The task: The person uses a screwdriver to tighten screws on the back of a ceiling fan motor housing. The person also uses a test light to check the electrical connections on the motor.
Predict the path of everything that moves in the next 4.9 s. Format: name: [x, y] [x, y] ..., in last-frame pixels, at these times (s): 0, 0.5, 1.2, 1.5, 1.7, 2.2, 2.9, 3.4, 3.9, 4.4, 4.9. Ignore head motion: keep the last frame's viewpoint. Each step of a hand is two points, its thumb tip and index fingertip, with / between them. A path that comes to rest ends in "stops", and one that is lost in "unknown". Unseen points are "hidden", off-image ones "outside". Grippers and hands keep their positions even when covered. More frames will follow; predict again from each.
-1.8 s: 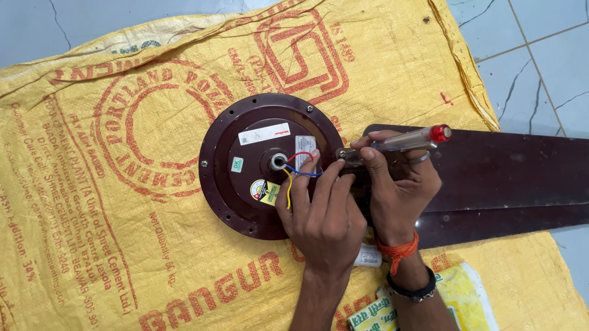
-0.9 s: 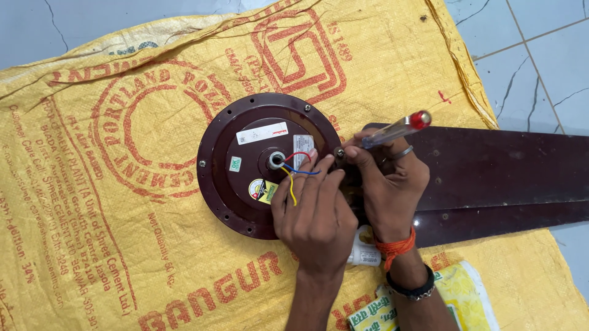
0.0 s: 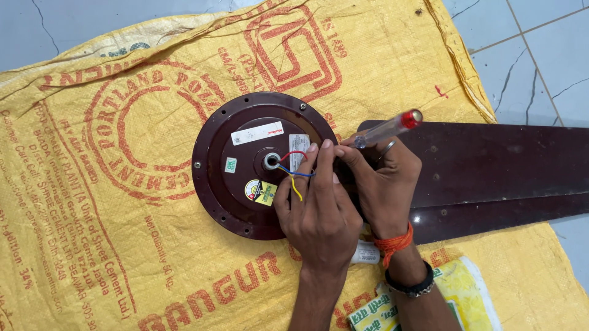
clear tester screwdriver with red cap: [379, 132] [386, 140] [386, 137] [374, 132] [372, 133] [383, 137] [384, 128] [383, 147] [382, 140] [385, 133] [392, 127]
left hand: [328, 174]/[325, 147] [329, 175]/[337, 162] [339, 173]/[340, 166] [344, 173]/[340, 159] [335, 175]/[337, 154] [328, 184]/[339, 181] [331, 181]/[340, 180] stops
right hand: [340, 145]/[349, 143] [335, 146]/[347, 148] [338, 146]/[342, 143] [344, 148]/[347, 128] [357, 145]/[354, 127] [352, 145]/[370, 135] [359, 143]/[366, 128] [348, 149]/[370, 141] [350, 149]/[362, 134] [356, 147]/[357, 124] [363, 143]/[368, 125]

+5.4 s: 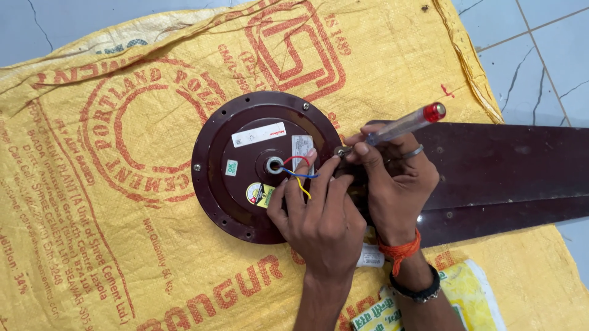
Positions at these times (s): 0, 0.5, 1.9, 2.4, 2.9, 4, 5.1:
clear tester screwdriver with red cap: [392, 131] [386, 128] [385, 123] [382, 125] [382, 126] [382, 132] [382, 142]
right hand: [361, 141]/[367, 129] [358, 143]/[365, 128] [358, 139]/[363, 124] [353, 141]/[361, 122] [355, 139]/[355, 129] [352, 143]/[354, 133] [343, 143]/[351, 141]

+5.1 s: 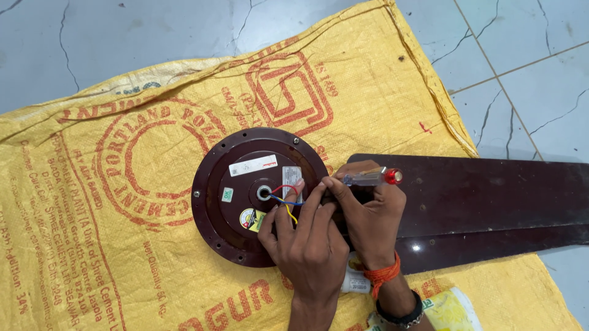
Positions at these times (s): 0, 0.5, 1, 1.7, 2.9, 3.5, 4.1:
clear tester screwdriver with red cap: [364, 178] [379, 168] [371, 168] [384, 174] [374, 180] [388, 174] [378, 175]
right hand: [329, 179]/[337, 177] [340, 174]/[345, 175] [337, 178]/[342, 175] [343, 175]/[346, 174] [330, 181]/[341, 181] [343, 173]/[348, 175] [335, 178]/[342, 178]

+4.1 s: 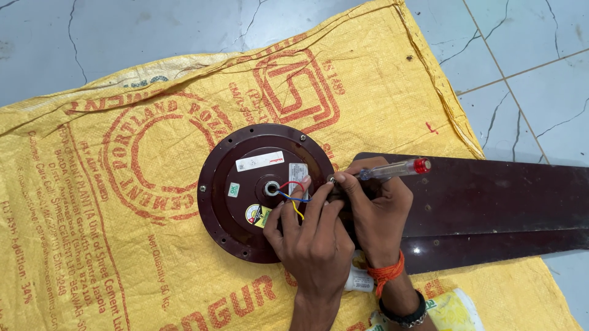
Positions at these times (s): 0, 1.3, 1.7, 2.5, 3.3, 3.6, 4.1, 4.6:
clear tester screwdriver with red cap: [383, 172] [376, 164] [374, 162] [369, 166] [367, 167] [370, 165] [370, 171] [380, 173]
right hand: [340, 174]/[347, 174] [354, 173]/[359, 153] [350, 175]/[359, 149] [347, 175]/[351, 167] [342, 177]/[348, 168] [343, 177]/[344, 169] [339, 177]/[345, 173] [344, 175]/[354, 172]

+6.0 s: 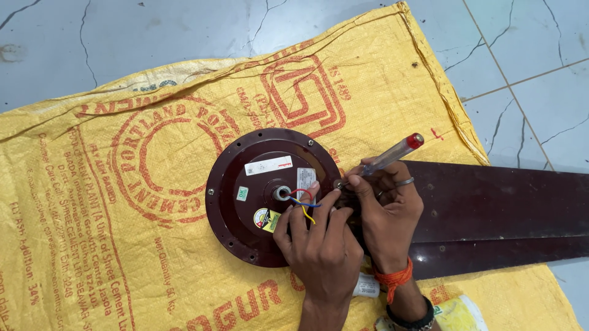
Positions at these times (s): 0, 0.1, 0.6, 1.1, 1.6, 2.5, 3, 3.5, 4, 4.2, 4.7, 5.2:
left hand: [338, 211]/[346, 211] [338, 212]/[346, 212] [337, 214]/[345, 213] [397, 271]/[407, 257] [399, 293]/[402, 283] [342, 212]/[346, 203] [341, 204]/[332, 192] stops
right hand: [355, 177]/[365, 164] [353, 177]/[364, 165] [357, 175]/[365, 155] [353, 176]/[361, 158] [355, 175]/[363, 157] [356, 176]/[362, 155] [352, 179]/[357, 162] [349, 180]/[355, 171] [346, 179]/[354, 169] [350, 179]/[368, 149] [351, 179]/[373, 147] [349, 180]/[363, 168]

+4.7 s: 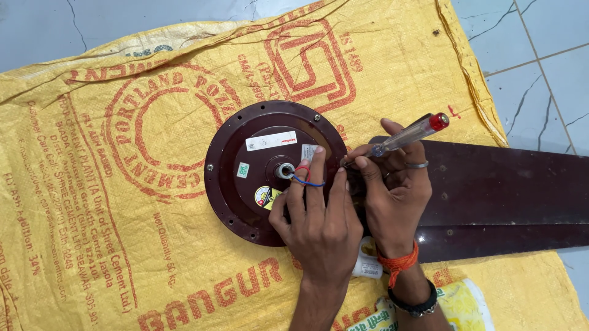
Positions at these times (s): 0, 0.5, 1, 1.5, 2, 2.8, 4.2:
clear tester screwdriver with red cap: [399, 141] [396, 146] [397, 146] [400, 155] [401, 157] [423, 163] [406, 150]
left hand: [345, 182]/[339, 172] [344, 183]/[338, 173] [344, 183]/[339, 173] [345, 183]/[340, 173] [345, 183]/[339, 173] [346, 183]/[342, 174] [352, 192]/[350, 186]
right hand: [361, 156]/[387, 122] [358, 158]/[375, 145] [357, 160]/[364, 140] [357, 158]/[365, 151] [353, 156]/[363, 157] [374, 149]/[476, 123] [369, 156]/[393, 137]

